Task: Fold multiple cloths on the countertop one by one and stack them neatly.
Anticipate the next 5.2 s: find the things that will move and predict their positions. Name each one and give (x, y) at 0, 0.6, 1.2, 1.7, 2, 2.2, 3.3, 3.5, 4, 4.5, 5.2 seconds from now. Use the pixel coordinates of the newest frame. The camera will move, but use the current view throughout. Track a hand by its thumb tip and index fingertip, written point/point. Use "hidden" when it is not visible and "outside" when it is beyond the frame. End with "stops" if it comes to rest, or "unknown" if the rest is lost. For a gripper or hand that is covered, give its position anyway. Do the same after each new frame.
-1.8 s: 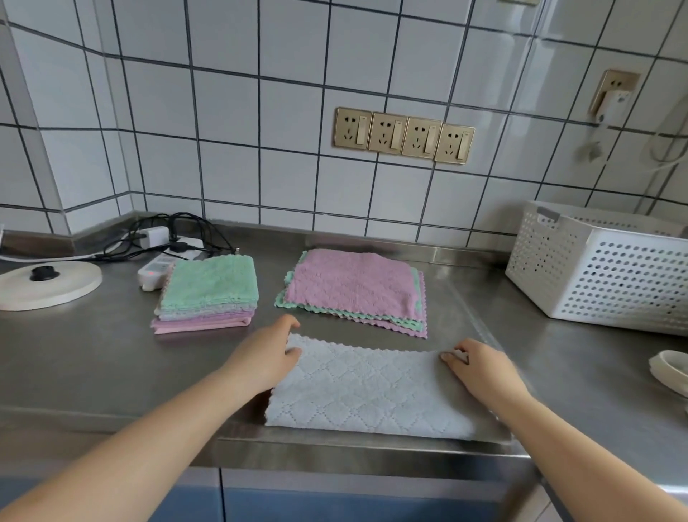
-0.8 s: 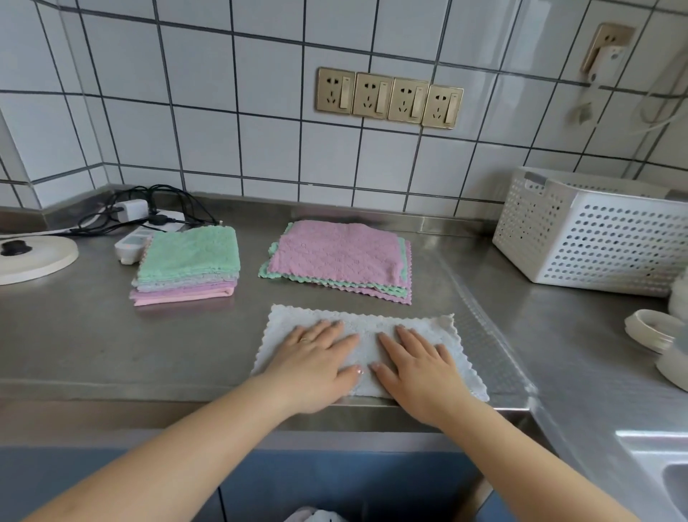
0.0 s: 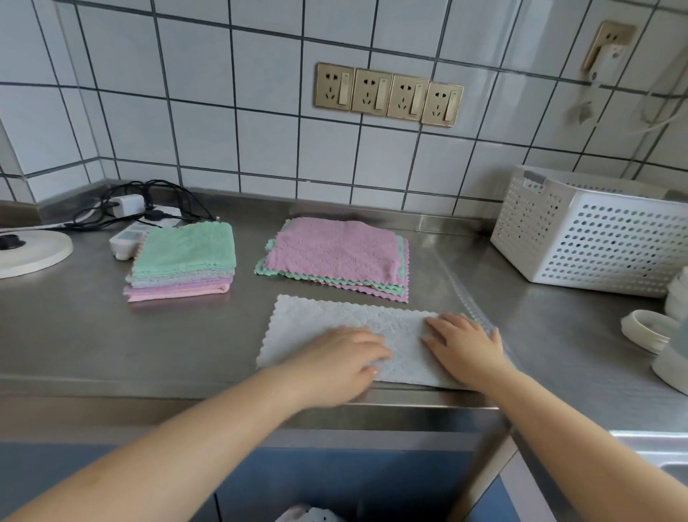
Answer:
grey cloth: (371, 338) (358, 338) (319, 328) (287, 332) (282, 330) (284, 332) (296, 332) (272, 304) (183, 208) (173, 233) (190, 238)
left hand: (380, 362)/(395, 344) (446, 365)/(454, 364) (268, 329)/(290, 298) (256, 352)/(247, 318) (276, 350)/(311, 319) (285, 362)/(318, 330) (288, 326)/(276, 287) (269, 280)/(270, 266) (166, 198)/(156, 173) (153, 232)/(157, 221) (195, 245)/(198, 226)
right hand: (424, 332)/(426, 317) (447, 326)/(433, 326) (349, 285)/(354, 266) (308, 294)/(311, 272) (307, 294)/(309, 274) (308, 295)/(308, 276) (320, 316)/(327, 300) (308, 277)/(308, 260) (225, 214)/(226, 188) (204, 229)/(207, 223) (200, 248)/(209, 233)

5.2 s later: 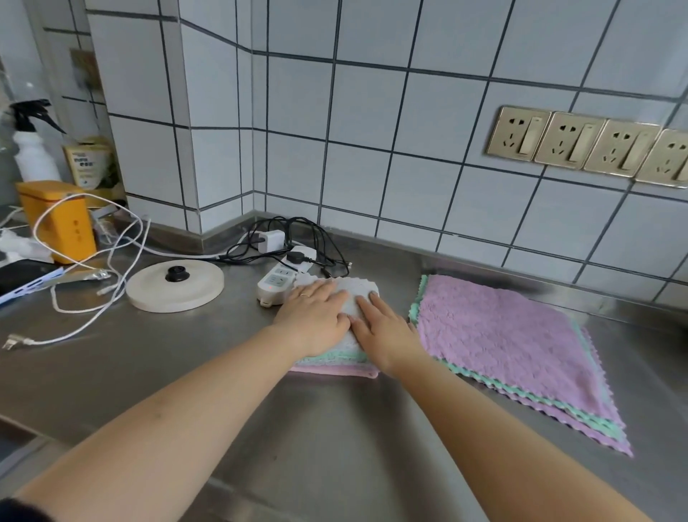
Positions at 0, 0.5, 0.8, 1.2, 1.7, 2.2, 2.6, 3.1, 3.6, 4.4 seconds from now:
purple and grey cloth: (507, 339) (507, 339) (516, 336) (517, 336) (589, 360) outside outside (578, 507) (571, 495) (601, 518)
left hand: (345, 309)/(346, 284) (461, 349)/(467, 343) (479, 370)/(472, 370) (463, 353)/(468, 356) (506, 324)/(525, 319) outside (486, 429)/(482, 409) (469, 425)/(468, 402) (472, 439)/(458, 384) (465, 473)/(471, 421)
right hand: (350, 314)/(356, 293) (530, 388)/(522, 375) (558, 397)/(549, 382) (576, 399)/(557, 391) outside/(674, 367) outside (672, 469)/(681, 483) (620, 447)/(627, 450) (634, 441)/(639, 431) outside

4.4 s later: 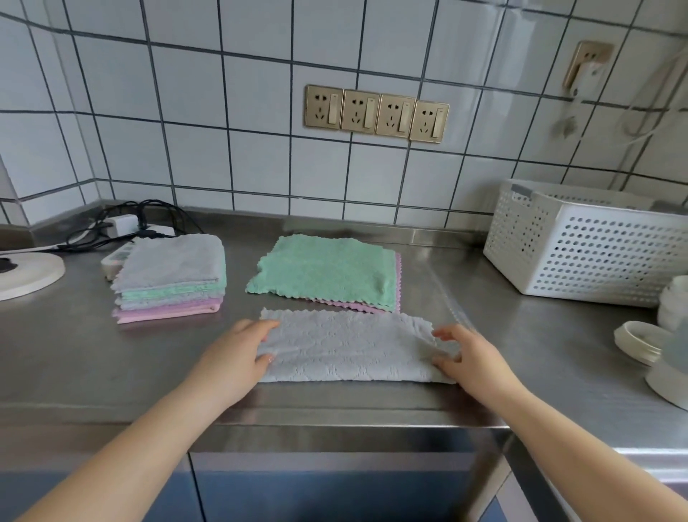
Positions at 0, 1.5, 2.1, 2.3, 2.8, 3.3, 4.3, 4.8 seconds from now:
purple and grey cloth: (353, 347) (350, 354) (329, 351) (314, 343) (291, 341) (280, 352) (271, 359) (282, 360)
left hand: (273, 349)/(279, 316) (318, 340)/(311, 310) (402, 436)/(402, 399) (390, 382)/(394, 360) (232, 338)/(260, 313) (231, 347)/(245, 315) (265, 375)/(260, 330) (266, 335)/(254, 330)
right hand: (430, 358)/(431, 333) (396, 339)/(402, 323) (408, 341)/(403, 319) (401, 327)/(395, 322) (317, 312)/(331, 322) (304, 314)/(299, 275) (274, 338)/(288, 312) (318, 358)/(337, 334)

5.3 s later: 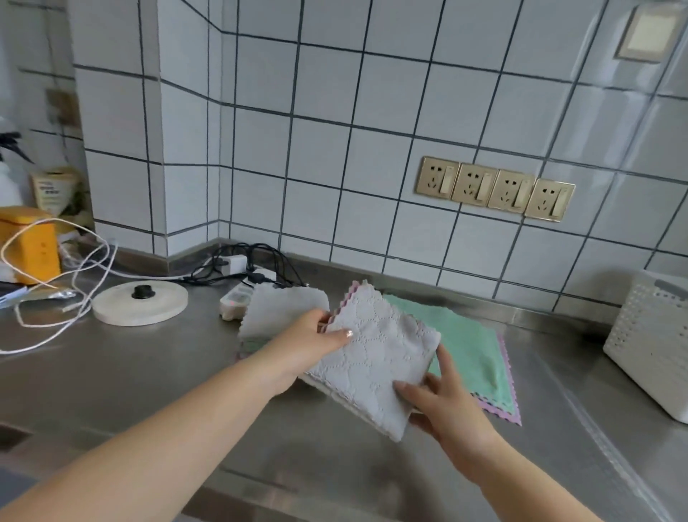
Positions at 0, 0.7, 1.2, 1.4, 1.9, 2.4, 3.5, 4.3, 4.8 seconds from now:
purple and grey cloth: (373, 358) (289, 298) (289, 311) (290, 315) (285, 308) stops
green and pink cloth: (464, 347) (464, 347) (464, 347) (464, 347) (464, 347) (432, 337) (436, 391) (458, 459) (448, 439)
left hand: (354, 332)/(347, 325) (270, 288)/(249, 266) (290, 307)/(291, 285) (286, 309)/(280, 289) (334, 302)/(342, 293) (409, 367)/(408, 357) (415, 406)/(408, 402) (367, 393)/(370, 392) (346, 396)/(375, 386)
right hand: (395, 384)/(413, 334) (324, 297)/(316, 289) (296, 301)/(292, 292) (298, 308)/(303, 293) (379, 325)/(376, 316) (456, 385)/(459, 377) (513, 449)/(513, 445) (547, 453)/(560, 471) (526, 418)/(531, 432)

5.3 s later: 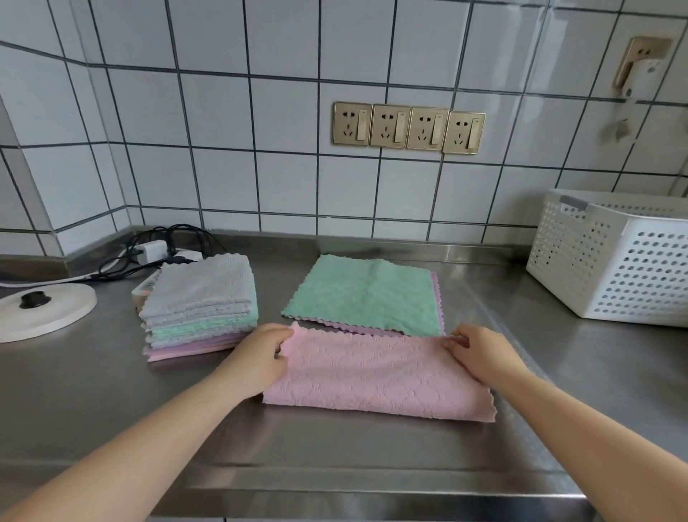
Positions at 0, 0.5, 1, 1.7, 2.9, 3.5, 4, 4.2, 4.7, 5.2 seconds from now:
green and pink cloth: (376, 373) (375, 371) (375, 374) (370, 379) (328, 379) (316, 394) (326, 388) (321, 393) (284, 310) (193, 248)
left hand: (284, 354)/(294, 325) (359, 371)/(363, 346) (330, 381)/(328, 346) (494, 438)/(485, 398) (278, 394)/(280, 341) (320, 408)/(308, 352) (303, 363)/(294, 337) (304, 372)/(280, 368) (259, 288)/(252, 285) (162, 250)/(176, 232)
right hand: (447, 338)/(456, 349) (364, 374)/(356, 361) (419, 389)/(418, 358) (492, 427)/(473, 391) (346, 339)/(351, 318) (313, 375)/(312, 348) (366, 383)/(384, 372) (370, 387)/(379, 370) (316, 327)/(330, 297) (237, 237)/(229, 230)

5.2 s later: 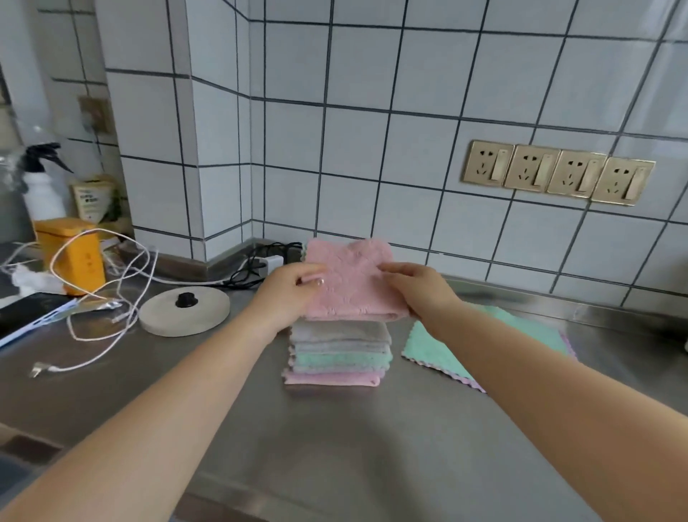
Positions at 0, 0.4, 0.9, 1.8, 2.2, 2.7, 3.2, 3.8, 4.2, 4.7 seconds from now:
green and pink cloth: (350, 281) (339, 304) (341, 311) stops
green and pink cloth: (495, 339) (495, 339) (495, 339) (500, 340) (499, 339) (532, 338) (556, 452) (529, 422) (509, 372) (501, 356)
purple and grey cloth: (682, 484) (682, 484) (682, 484) (682, 484) (614, 386) (675, 416) outside outside (635, 390) (423, 355)
left hand: (319, 278)/(330, 261) (314, 305)/(318, 292) (334, 308)/(331, 287) (475, 365)/(483, 358) (464, 368)/(465, 365) (473, 322)/(483, 337) (539, 466)/(523, 453) (474, 449)/(483, 421) (478, 392)/(470, 374) (516, 411)/(499, 367)
right hand: (387, 273)/(376, 265) (372, 305)/(362, 290) (348, 306)/(344, 292) (526, 397)/(519, 385) (542, 370)/(538, 371) (602, 346)/(585, 341) (687, 489)/(650, 463) (595, 487)/(567, 453) (556, 436)/(547, 405) (595, 365)/(563, 351)

